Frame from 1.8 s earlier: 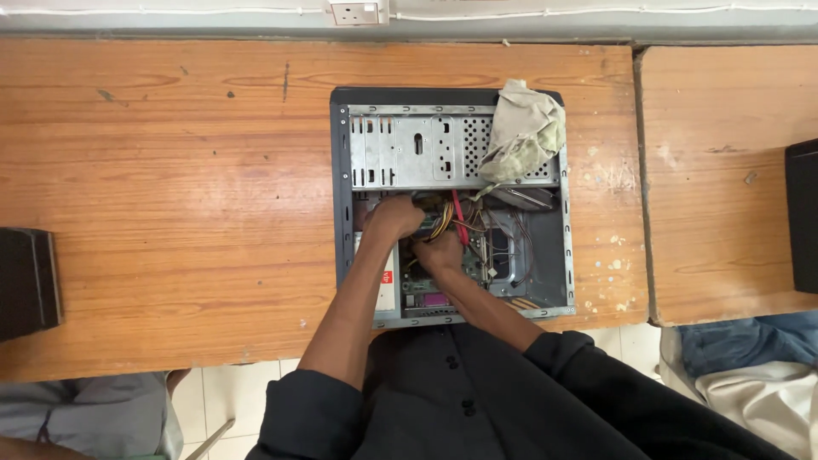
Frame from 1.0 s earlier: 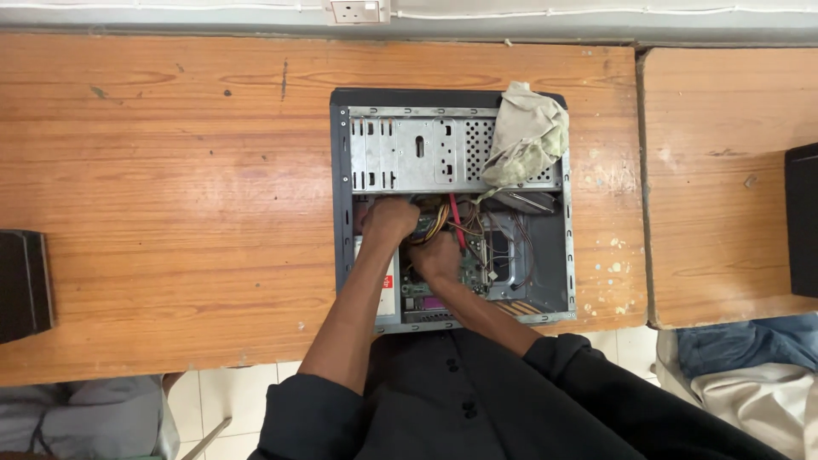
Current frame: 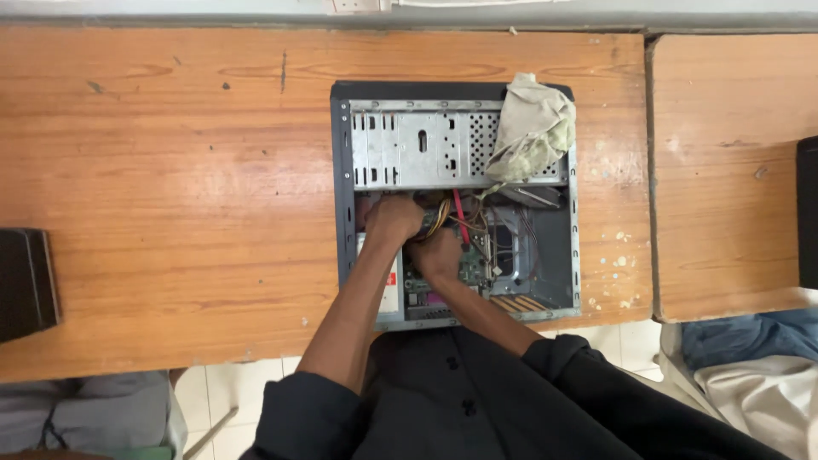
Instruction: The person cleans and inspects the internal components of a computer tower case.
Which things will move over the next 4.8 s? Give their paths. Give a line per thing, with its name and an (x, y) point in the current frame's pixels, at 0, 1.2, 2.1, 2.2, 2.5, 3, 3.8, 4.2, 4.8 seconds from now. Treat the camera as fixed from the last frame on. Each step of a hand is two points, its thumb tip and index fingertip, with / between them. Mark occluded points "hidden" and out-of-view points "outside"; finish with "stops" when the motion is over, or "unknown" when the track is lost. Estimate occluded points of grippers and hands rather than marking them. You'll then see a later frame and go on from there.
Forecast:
bundle of yellow, red and black power wires: (438, 217) (432, 214) (438, 231) (442, 230) (428, 224) (411, 221) (410, 219) (405, 221) (403, 215)
left hand: (410, 212)/(406, 214) (413, 212)/(413, 211) (426, 227)/(431, 215) (435, 235)/(439, 219) (445, 261)/(446, 252) (431, 253)/(432, 217) (442, 229)/(432, 225) (437, 224)/(426, 219) (434, 244)/(439, 222)
right hand: (409, 239)/(422, 241) (418, 235)/(417, 243) (463, 254)/(461, 250) (480, 253)/(476, 245) (461, 263)/(459, 243) (472, 227)/(470, 217) (474, 253)/(473, 245) (490, 240)/(476, 239) (490, 237)/(484, 232)

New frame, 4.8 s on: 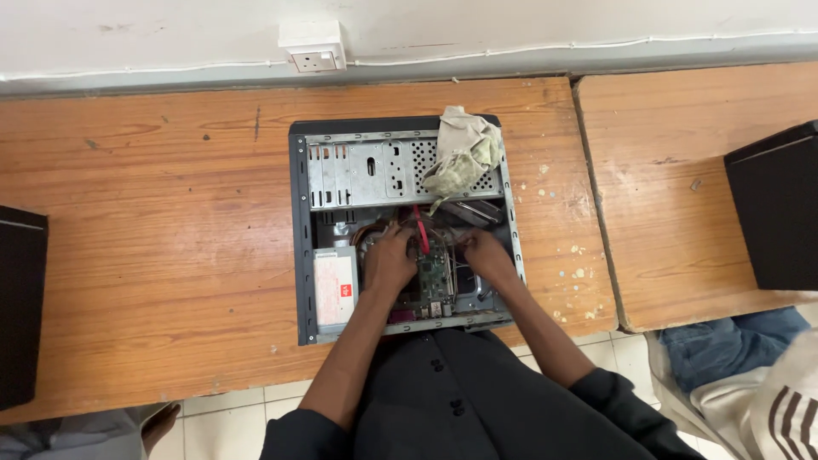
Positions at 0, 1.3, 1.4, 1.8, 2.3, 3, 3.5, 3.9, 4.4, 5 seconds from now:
red SATA cable: (422, 231) (422, 231) (422, 231) (430, 231) (421, 227) (421, 227) (423, 218) (430, 238) (439, 257) (468, 237)
left hand: (410, 253)/(412, 233) (409, 266)/(410, 232) (415, 262)/(412, 228) (436, 248)/(428, 229) (423, 237)/(420, 227) (426, 238)/(421, 228) (426, 225)/(420, 223) (429, 239)/(425, 237) (447, 267)/(439, 280) (453, 236)/(440, 266)
right hand: (464, 247)/(459, 244) (438, 249)/(427, 236) (437, 251)/(427, 235) (438, 246)/(435, 240) (437, 246)/(434, 239) (437, 249)/(430, 237) (434, 241)/(432, 235) (433, 276)/(437, 267) (467, 313)/(465, 305) (517, 249)/(513, 268)

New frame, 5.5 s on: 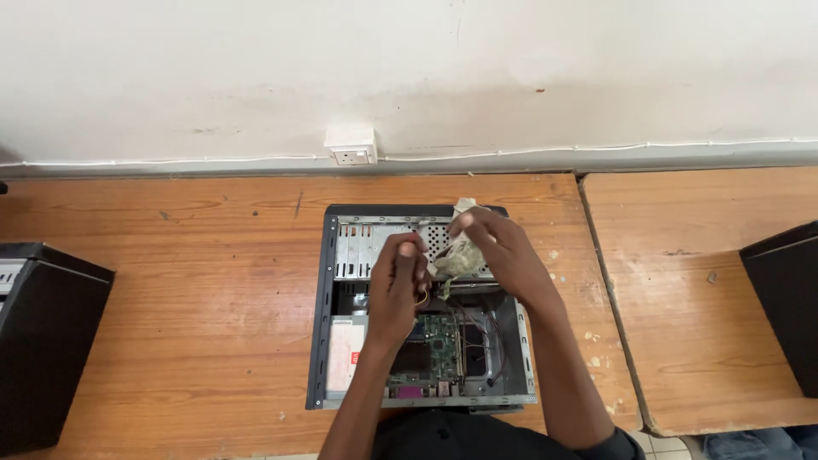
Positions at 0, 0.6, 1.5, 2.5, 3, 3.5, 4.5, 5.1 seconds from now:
beige and green cleaning cloth: (460, 249) (459, 270) (556, 244) (481, 273) (501, 284) (552, 280) (612, 272) (615, 309)
red SATA cable: (417, 245) (425, 250) (442, 261) hidden hidden (423, 283) stops
left hand: (409, 245)/(427, 250) (419, 259)/(437, 265) (442, 268)/(451, 257) (460, 303)/(467, 277) (467, 313)/(474, 289) (480, 316)/(478, 294) (475, 311)/(478, 298) (473, 320)/(477, 304)
right hand: (464, 223)/(456, 236) (457, 294)/(461, 263) (561, 259)/(567, 226) (473, 268)/(482, 250) (482, 303)/(498, 258) (534, 278)/(533, 252) (614, 274)/(597, 264) (546, 338)/(534, 295)

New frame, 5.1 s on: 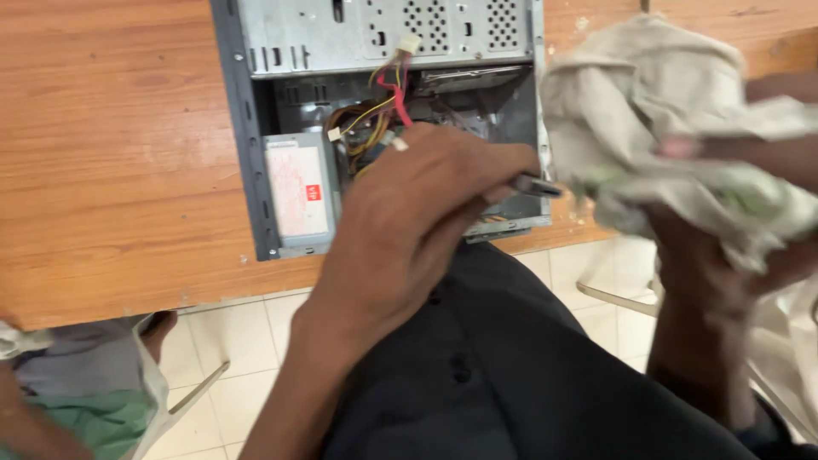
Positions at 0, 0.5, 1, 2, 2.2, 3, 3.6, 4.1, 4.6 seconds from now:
beige and green cleaning cloth: (671, 134) (576, 178) (567, 134) (618, 116) (546, 194) (528, 136) (502, 148) (532, 134) (450, 150)
red SATA cable: (401, 110) (401, 118) (386, 95) (375, 96) (400, 129) (381, 124) (369, 136) (346, 147) (301, 136)
left hand: (495, 192)/(513, 167) (453, 195)/(474, 163) (376, 159)/(398, 156) (422, 173)/(423, 113) (468, 211)/(477, 186) (456, 190)/(456, 156) (430, 181)/(442, 152) (442, 198)/(442, 154) (401, 197)/(410, 165)
right hand: (614, 216)/(608, 134) (570, 253)/(566, 172) (560, 162)/(587, 121) (491, 213)/(521, 143) (493, 236)/(518, 141) (515, 158)/(525, 120) (517, 157)/(526, 95) (561, 137)/(562, 87) (476, 133)/(474, 97)

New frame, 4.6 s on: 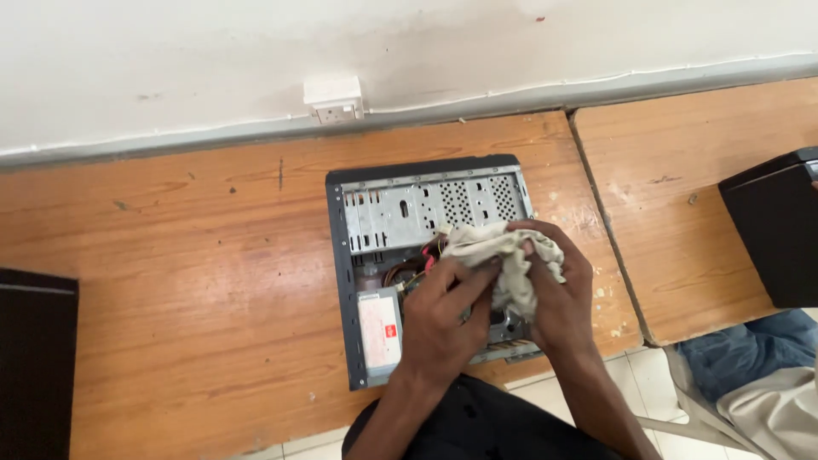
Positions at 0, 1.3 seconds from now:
beige and green cleaning cloth: (506, 258) (483, 263)
left hand: (488, 286)/(493, 265) (460, 286)/(463, 279)
right hand: (519, 246)/(513, 229) (488, 275)/(505, 233)

